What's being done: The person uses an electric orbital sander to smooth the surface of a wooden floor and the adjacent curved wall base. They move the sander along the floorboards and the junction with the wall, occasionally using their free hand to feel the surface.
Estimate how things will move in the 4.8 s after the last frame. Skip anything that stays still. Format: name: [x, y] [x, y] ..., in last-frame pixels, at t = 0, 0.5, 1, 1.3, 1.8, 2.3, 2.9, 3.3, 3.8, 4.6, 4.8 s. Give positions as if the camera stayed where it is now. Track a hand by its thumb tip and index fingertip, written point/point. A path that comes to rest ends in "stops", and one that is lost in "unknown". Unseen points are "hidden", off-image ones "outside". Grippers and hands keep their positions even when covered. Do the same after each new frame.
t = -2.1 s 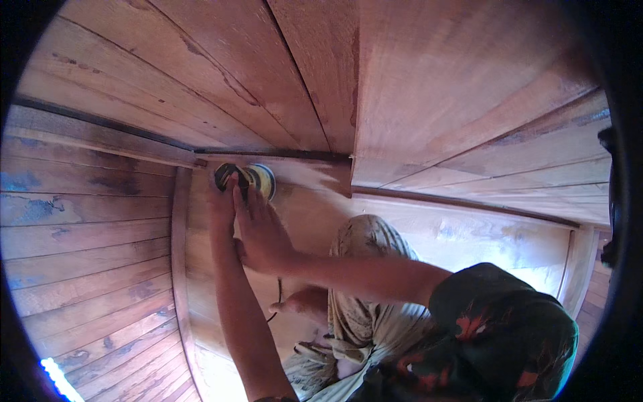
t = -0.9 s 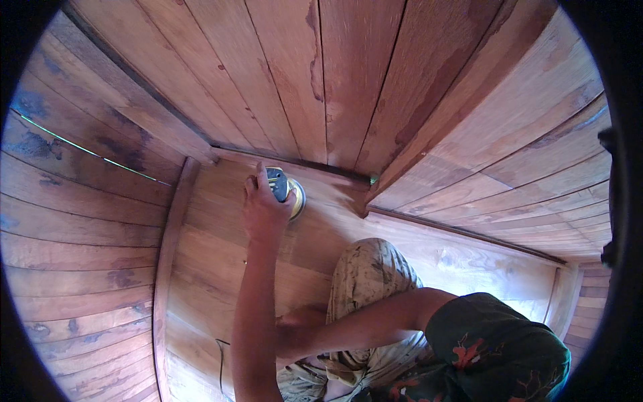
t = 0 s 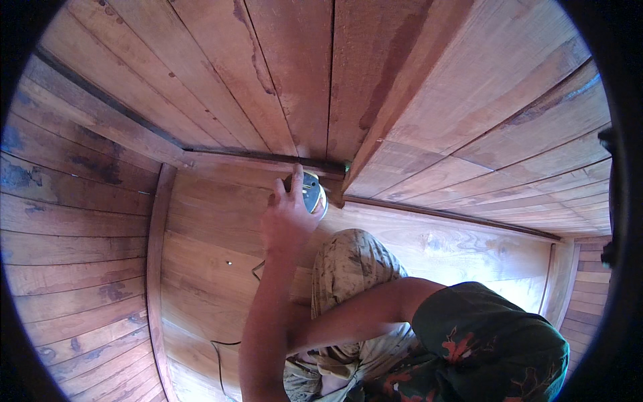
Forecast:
yellow and black corded orbital sander: [309, 194] [318, 194] [320, 194] [315, 193] [293, 190] [318, 194] [322, 192] [303, 192] [282, 188] [324, 192] [316, 190]
left hand: [318, 201]/[296, 165] [327, 203]/[307, 167] [328, 205]/[309, 167] [323, 201]/[303, 164] [302, 195]/[277, 159] [326, 203]/[306, 165] [328, 204]/[310, 167] [313, 199]/[289, 161] [290, 192]/[264, 158] [331, 206]/[313, 166] [322, 202]/[302, 164]

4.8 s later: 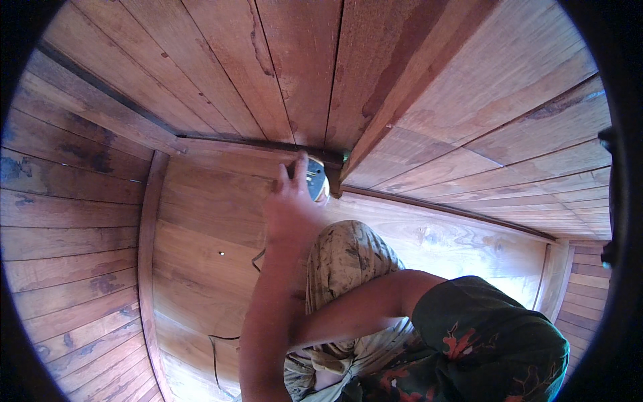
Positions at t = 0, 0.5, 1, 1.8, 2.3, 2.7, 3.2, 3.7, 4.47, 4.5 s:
yellow and black corded orbital sander: [312, 180] [285, 179] [265, 178] [237, 175] [224, 175] [249, 176] [270, 201] [256, 235] [191, 250] [187, 248]
left hand: [319, 192]/[299, 153] [294, 184]/[268, 146] [271, 181]/[246, 146] [241, 178]/[215, 145] [230, 178]/[202, 151] [257, 181]/[229, 147] [276, 210]/[253, 169] [265, 245]/[237, 209] [196, 255]/[165, 230] [192, 253]/[161, 229]

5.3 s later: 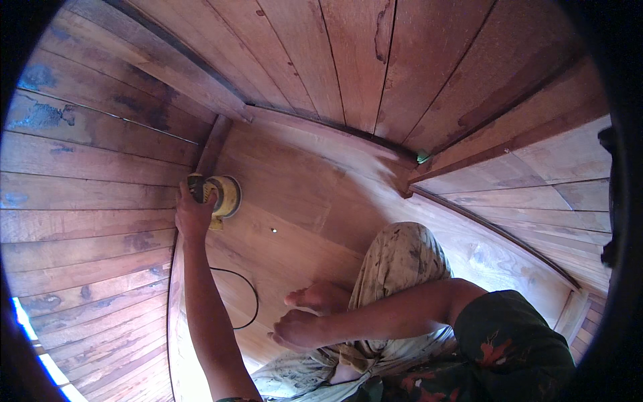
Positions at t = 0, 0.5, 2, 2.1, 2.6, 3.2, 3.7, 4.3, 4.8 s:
yellow and black corded orbital sander: [212, 194] [216, 173] [230, 145] [229, 145] [233, 140] [239, 144] [241, 145] [242, 146] [251, 140]
left hand: [214, 194]/[182, 178] [218, 172]/[188, 154] [233, 143]/[205, 126] [232, 142]/[204, 125] [236, 137]/[207, 120] [242, 142]/[212, 121] [244, 143]/[217, 120] [246, 145]/[219, 122] [258, 139]/[230, 114]

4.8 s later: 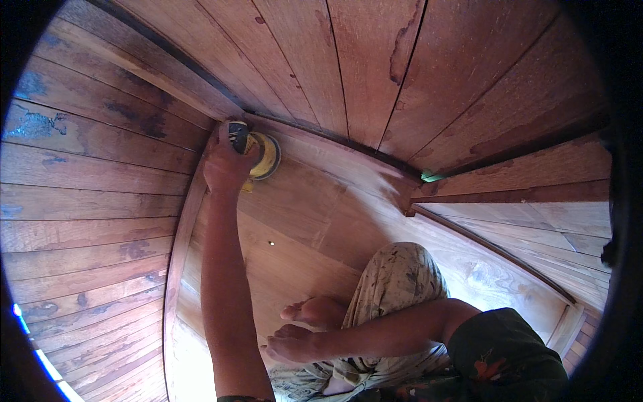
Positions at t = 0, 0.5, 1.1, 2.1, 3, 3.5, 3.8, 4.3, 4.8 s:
yellow and black corded orbital sander: [249, 149] [268, 149] [268, 150] [259, 165] [265, 170] [256, 171] [248, 178] [272, 188] [320, 187]
left hand: [256, 148]/[228, 121] [274, 150]/[245, 120] [276, 152]/[247, 121] [265, 168]/[236, 135] [273, 177]/[244, 141] [263, 176]/[235, 141] [253, 183]/[225, 149] [280, 193]/[251, 156] [331, 200]/[304, 157]

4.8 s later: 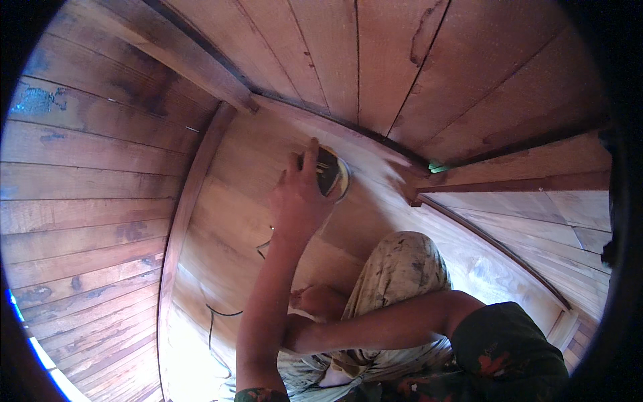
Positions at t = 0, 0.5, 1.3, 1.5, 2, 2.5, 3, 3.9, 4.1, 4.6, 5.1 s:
yellow and black corded orbital sander: [325, 172] [365, 178] [275, 139] [263, 135] [268, 141] [319, 163] [369, 182] [272, 138] [260, 135] [312, 145] [380, 173]
left hand: [336, 186]/[311, 140] [371, 196]/[357, 146] [283, 143]/[257, 112] [268, 137]/[243, 110] [275, 142]/[248, 114] [329, 174]/[302, 132] [374, 203]/[360, 152] [279, 142]/[252, 113] [268, 138]/[241, 108] [319, 154]/[291, 116] [383, 194]/[371, 144]
right hand: [273, 338]/[270, 338] [281, 337]/[269, 331] [280, 349]/[283, 346] [276, 350]/[279, 346] [277, 348]/[280, 344] [278, 343]/[280, 339] [284, 336]/[271, 336] [278, 348]/[282, 345] [279, 348]/[283, 345] [283, 345]/[281, 340] [270, 323]/[260, 320]

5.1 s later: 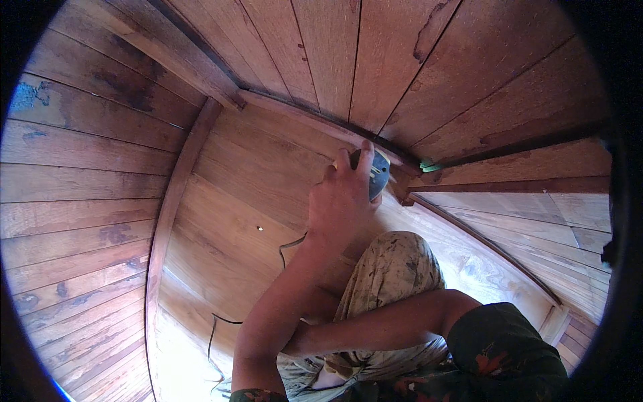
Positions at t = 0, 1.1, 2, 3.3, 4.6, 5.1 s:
yellow and black corded orbital sander: [371, 172] [261, 134] [369, 172] [337, 155] [258, 131] [349, 165]
left hand: [374, 194]/[363, 143] [269, 138]/[242, 107] [371, 193]/[362, 143] [343, 173]/[323, 124] [266, 134]/[236, 103] [356, 182]/[339, 134]
right hand: [260, 326]/[249, 323] [272, 353]/[276, 351] [262, 326]/[251, 323] [258, 335]/[251, 333] [273, 358]/[276, 354] [258, 320]/[249, 318]

